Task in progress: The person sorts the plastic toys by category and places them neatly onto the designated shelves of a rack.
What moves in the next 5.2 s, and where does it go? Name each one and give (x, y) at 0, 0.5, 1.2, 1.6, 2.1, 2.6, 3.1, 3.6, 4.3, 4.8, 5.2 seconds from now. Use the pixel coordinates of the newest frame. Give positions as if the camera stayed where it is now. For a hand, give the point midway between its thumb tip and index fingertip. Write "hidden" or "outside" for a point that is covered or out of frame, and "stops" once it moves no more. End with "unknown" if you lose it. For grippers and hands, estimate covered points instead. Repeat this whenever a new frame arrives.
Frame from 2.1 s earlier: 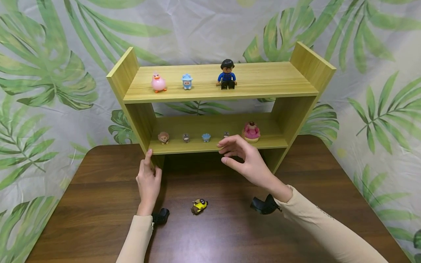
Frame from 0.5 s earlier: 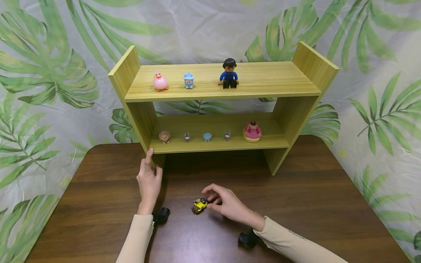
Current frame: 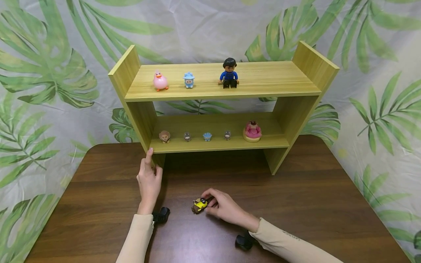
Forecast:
yellow minion toy: (200, 205) (200, 205) (207, 198) (206, 197) (204, 198) (211, 195) (214, 193) (219, 186) (229, 174) (236, 166) (240, 159)
right hand: (207, 203) (204, 205) (209, 197) (207, 195) (206, 197) (213, 194) (216, 190) (222, 182) (230, 171) (239, 162) (243, 154)

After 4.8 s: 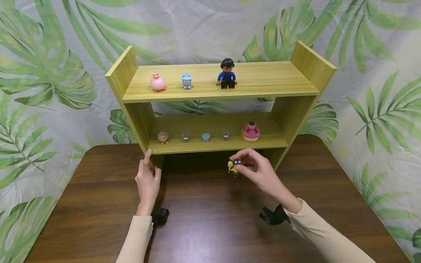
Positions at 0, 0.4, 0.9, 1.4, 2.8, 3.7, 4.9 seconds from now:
yellow minion toy: (235, 167) (239, 159) (245, 151) (253, 140) (273, 96) (275, 77) (273, 75)
right hand: (237, 163) (242, 155) (247, 146) (255, 135) (277, 94) (280, 72) (276, 71)

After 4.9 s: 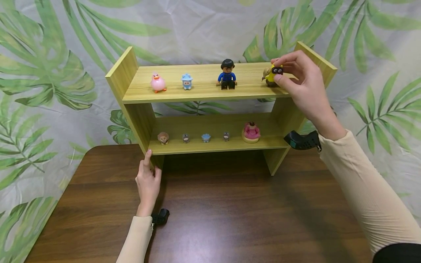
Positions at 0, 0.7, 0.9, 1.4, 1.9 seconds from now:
right hand: (276, 71) (293, 80) (298, 86) (293, 115) (287, 137)

